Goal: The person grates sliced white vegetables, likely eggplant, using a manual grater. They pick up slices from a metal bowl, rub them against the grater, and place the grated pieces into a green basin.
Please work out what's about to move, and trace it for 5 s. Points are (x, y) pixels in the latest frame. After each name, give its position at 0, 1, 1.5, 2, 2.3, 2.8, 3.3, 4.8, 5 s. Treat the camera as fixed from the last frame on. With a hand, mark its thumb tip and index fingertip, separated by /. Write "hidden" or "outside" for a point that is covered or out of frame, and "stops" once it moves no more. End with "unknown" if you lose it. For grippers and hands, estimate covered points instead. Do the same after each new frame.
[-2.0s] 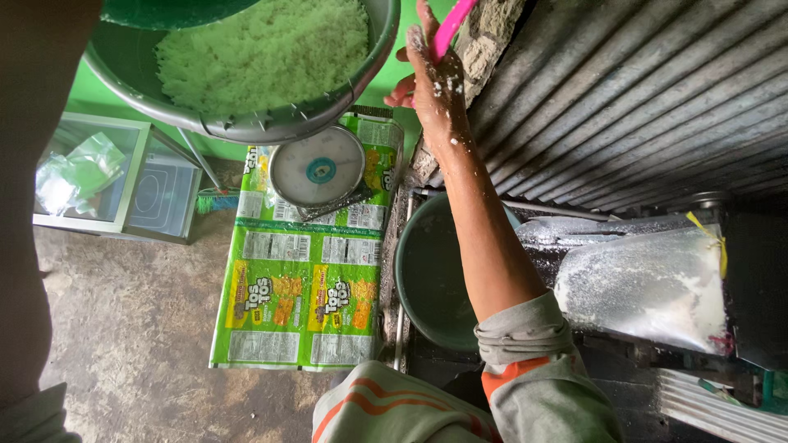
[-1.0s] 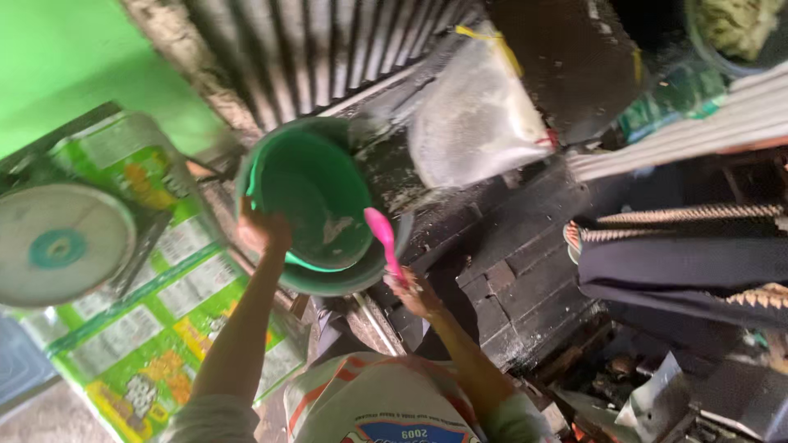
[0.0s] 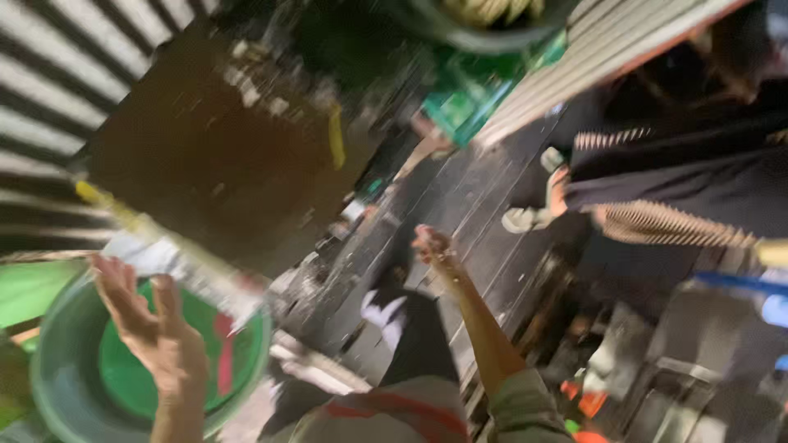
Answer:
white coconut piece: hidden outside outside (235, 140) (232, 154) (233, 163) (244, 163) (247, 168) (250, 166)
left hand: (171, 289)/(98, 277) (207, 255)/(113, 268) (147, 296)/(51, 310) (148, 298)/(54, 336) (178, 296)/(106, 350) (180, 299)/(115, 343) (184, 294)/(118, 339) stops
right hand: (421, 242)/(415, 237) outside outside (263, 147)/(224, 113) (258, 157)/(219, 125) (260, 161)/(225, 134) (261, 169)/(237, 138) (274, 161)/(250, 151) (279, 157)/(251, 155)

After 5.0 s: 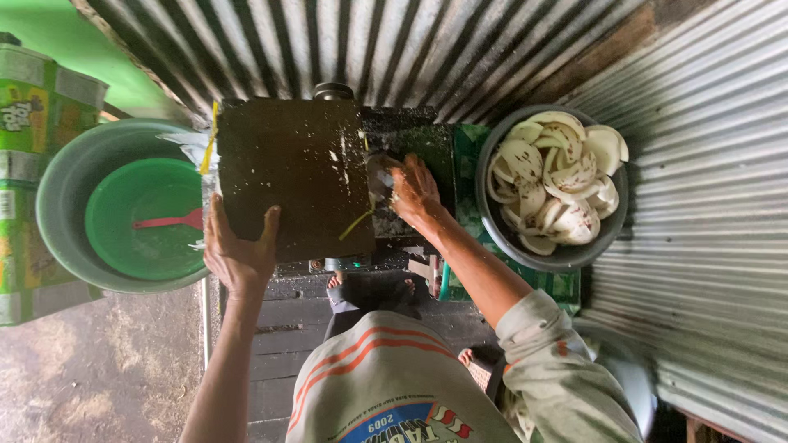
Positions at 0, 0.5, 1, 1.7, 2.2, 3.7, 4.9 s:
left hand: (276, 209)/(208, 194) (273, 206)/(213, 192) (273, 208)/(211, 192) (276, 208)/(214, 193) (274, 206)/(214, 190) (277, 208)/(218, 193) (242, 210)/(206, 203)
right hand: (405, 189)/(391, 170) (404, 183)/(402, 178) (404, 174)/(406, 178) (400, 174)/(401, 175) (386, 168)/(375, 167) (395, 172)/(387, 175) (527, 180)/(546, 156)

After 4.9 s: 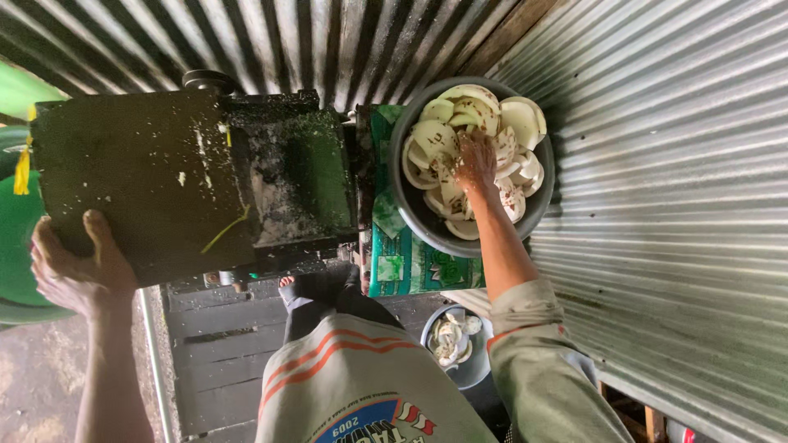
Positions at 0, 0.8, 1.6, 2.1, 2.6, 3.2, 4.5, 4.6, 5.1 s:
white coconut piece: hidden (332, 171) (261, 188) (259, 185) (265, 180) (261, 179) (262, 177) (265, 179) (261, 171)
left hand: (93, 227)/(50, 224) (86, 213)/(38, 223) (88, 212)/(29, 215) (89, 215)/(30, 214) (91, 215)/(30, 215) (88, 214)/(27, 215) (86, 213)/(28, 217) (88, 214)/(29, 218) (79, 217)/(32, 224)
right hand: (444, 158)/(461, 131) (350, 173)/(337, 137) (277, 202)/(267, 167) (274, 201)/(261, 169) (283, 187)/(277, 171) (289, 186)/(275, 165) (282, 168)/(284, 164) (282, 168)/(281, 166) (279, 172)/(270, 165)

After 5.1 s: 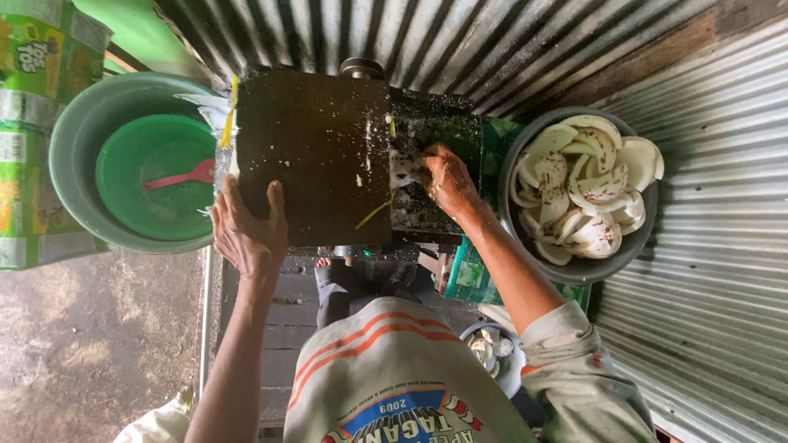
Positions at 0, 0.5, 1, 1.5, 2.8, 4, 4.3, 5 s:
left hand: (271, 181)/(227, 177) (268, 99)/(243, 69) (272, 174)/(215, 151) (267, 179)/(224, 164) (265, 180)/(227, 166) stops
right hand: (425, 173)/(418, 164) (420, 171)/(420, 161) (428, 168)/(423, 167) (420, 170)/(423, 158) (416, 191)/(411, 179) (407, 171)/(402, 167) (413, 170)/(402, 162) (413, 165)/(412, 171)

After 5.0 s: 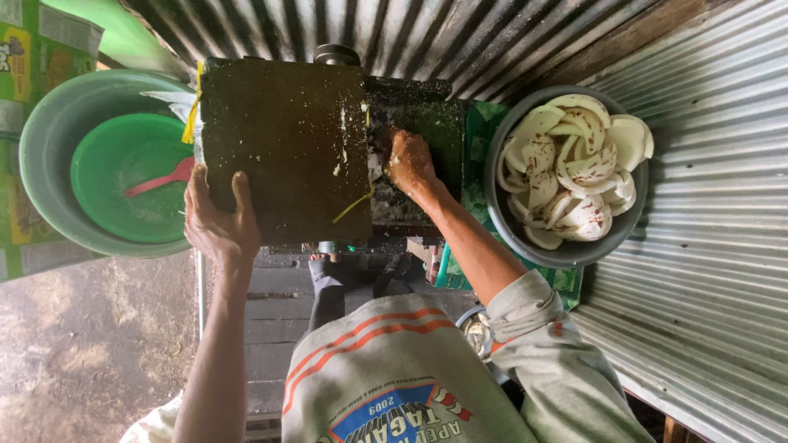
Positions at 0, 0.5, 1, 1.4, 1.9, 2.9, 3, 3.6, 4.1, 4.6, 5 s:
speckled white coconut piece: hidden hidden hidden hidden hidden hidden hidden (517, 185) (403, 176) (393, 169) (391, 165)
right hand: (395, 150)/(395, 156) (384, 152)/(377, 152) (388, 152)/(379, 154) (386, 144)/(384, 152) (393, 137)/(395, 149) (525, 225)/(530, 213) (528, 222)/(531, 208) (553, 210)/(553, 170) (415, 195)/(418, 152) (416, 187)/(408, 145) (409, 184)/(405, 142)

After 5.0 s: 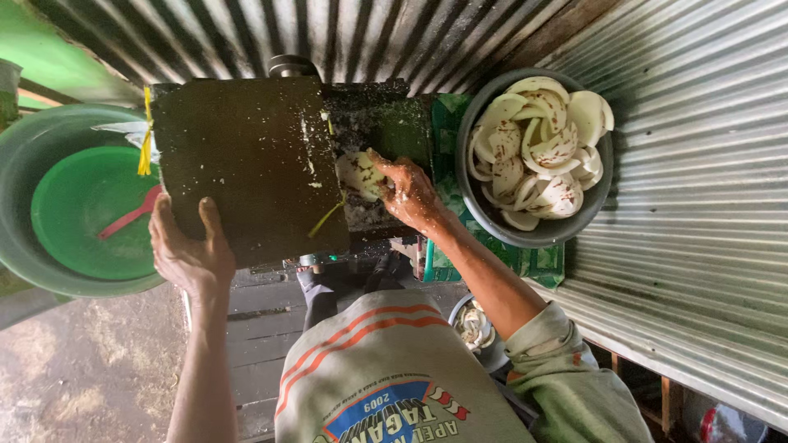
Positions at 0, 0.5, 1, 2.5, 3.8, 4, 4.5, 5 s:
speckled white coconut piece: (361, 174) (360, 175) (361, 174) (351, 141) (349, 170) stops
right hand: (382, 190)/(371, 149) (377, 188)/(368, 150) (382, 189)/(377, 164) (371, 156)/(362, 129) (370, 179)/(367, 164) (371, 163)/(362, 164) (370, 169)/(365, 167) (369, 169)/(361, 163)

